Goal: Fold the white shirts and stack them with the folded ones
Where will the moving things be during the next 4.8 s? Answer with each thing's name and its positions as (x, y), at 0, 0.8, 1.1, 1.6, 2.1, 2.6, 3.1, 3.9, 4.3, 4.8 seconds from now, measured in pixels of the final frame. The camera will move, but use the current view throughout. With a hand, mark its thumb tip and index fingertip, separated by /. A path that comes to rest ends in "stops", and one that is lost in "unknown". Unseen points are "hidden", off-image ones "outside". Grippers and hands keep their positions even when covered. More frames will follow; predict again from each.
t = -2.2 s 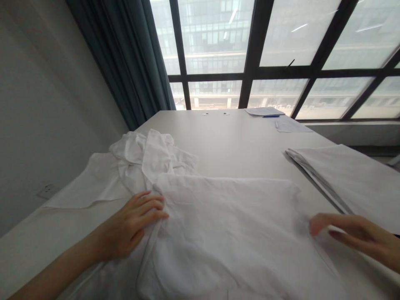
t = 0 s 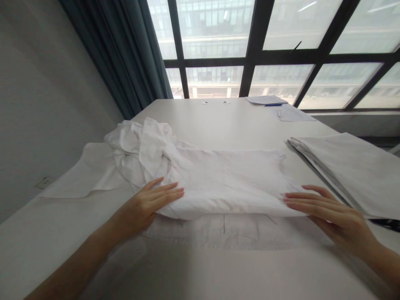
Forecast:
left hand: (151, 204)/(183, 194) (188, 231)/(204, 217) (184, 229)/(205, 220) (192, 237)/(201, 234) (184, 215)/(199, 206) (170, 192)/(171, 185) (168, 190)/(171, 181) (182, 211)/(186, 208) (191, 235)/(185, 246) (183, 211)/(185, 212)
right hand: (306, 214)/(289, 206) (280, 234)/(266, 226) (298, 232)/(280, 231) (284, 240)/(278, 246) (285, 218)/(279, 215) (292, 202)/(290, 190) (298, 205)/(292, 193) (290, 231)/(300, 234) (286, 244)/(282, 250) (284, 236)/(293, 248)

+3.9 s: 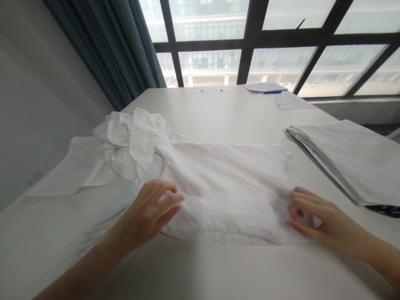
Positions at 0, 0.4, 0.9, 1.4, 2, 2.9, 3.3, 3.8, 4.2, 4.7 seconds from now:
left hand: (177, 205)/(181, 201) (186, 229)/(181, 239) (178, 204)/(181, 206) (168, 172)/(168, 162) (167, 153)/(168, 144) (169, 139)/(168, 133) (167, 141)/(170, 138) (208, 156)/(210, 152) (209, 170)/(211, 155) (205, 236)/(217, 203)
right hand: (287, 221)/(297, 223) (282, 233)/(278, 239) (281, 226)/(289, 237) (284, 193)/(283, 188) (284, 192)/(280, 188) (274, 144)/(275, 145) (275, 145)/(274, 149) (245, 160)/(239, 152) (246, 166)/(240, 154) (276, 249)/(269, 237)

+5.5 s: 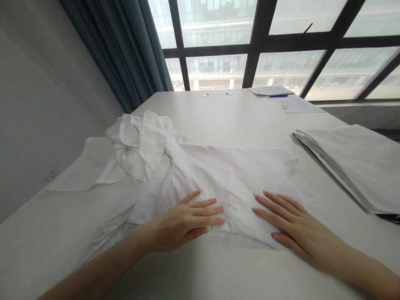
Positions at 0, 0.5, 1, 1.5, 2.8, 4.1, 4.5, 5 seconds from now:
left hand: (206, 227)/(224, 224) (216, 219)/(228, 219) (215, 244)/(221, 217) (209, 232)/(200, 242) (188, 184)/(184, 169) (176, 171)/(173, 163) (175, 168)/(170, 148) (170, 168)/(170, 155)
right hand: (271, 236)/(253, 212) (268, 207)/(253, 196) (253, 239)/(237, 196) (269, 230)/(233, 219) (255, 223)/(236, 210) unknown

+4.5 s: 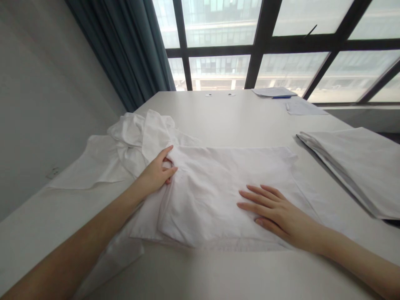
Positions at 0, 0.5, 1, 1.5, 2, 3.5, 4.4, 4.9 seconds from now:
left hand: (177, 168)/(173, 148) (173, 168)/(173, 155) (204, 199)/(210, 180) (202, 187)/(202, 177) (211, 167)/(212, 153) (171, 142)/(174, 137) (165, 144)/(170, 142) (166, 144)/(173, 144)
right hand: (256, 220)/(237, 207) (256, 221)/(237, 207) (254, 220)/(238, 199) (256, 192)/(242, 185) (237, 166)/(232, 154) (287, 144)/(286, 147) stops

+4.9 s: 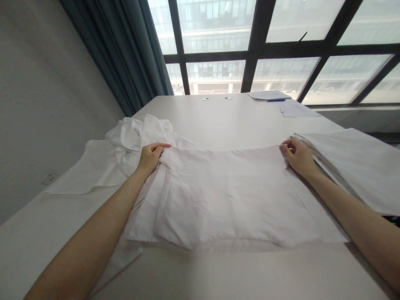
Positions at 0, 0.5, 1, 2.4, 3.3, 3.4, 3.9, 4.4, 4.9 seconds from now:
left hand: (163, 148)/(171, 147) (174, 151)/(178, 148) (172, 150)/(177, 147) (168, 147)/(169, 144) (166, 147)/(170, 145) (166, 147)/(170, 145) (179, 151)/(182, 146) (199, 169)/(200, 158) (202, 163)/(204, 154)
right hand: (281, 146)/(281, 147) (280, 147)/(283, 140) (281, 148)/(282, 144) (279, 148)/(280, 145) (282, 150)/(282, 149) (284, 148)/(283, 148) (273, 152)/(266, 148) (261, 161)/(254, 152) (253, 164)/(246, 154)

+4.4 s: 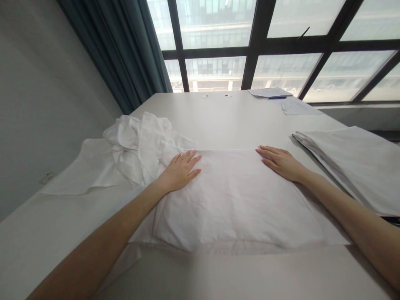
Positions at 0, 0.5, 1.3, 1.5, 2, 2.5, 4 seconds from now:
left hand: (199, 169)/(200, 157) (202, 163)/(204, 153) (224, 168)/(223, 154) (221, 167)/(221, 154) (214, 166)/(211, 151) (200, 162)/(197, 150) (235, 203)/(227, 173)
right hand: (262, 160)/(255, 151) (254, 163)/(247, 153) (234, 163)/(228, 153) (239, 163)/(234, 152) (252, 161)/(251, 149) (266, 160)/(266, 149) (244, 188)/(239, 169)

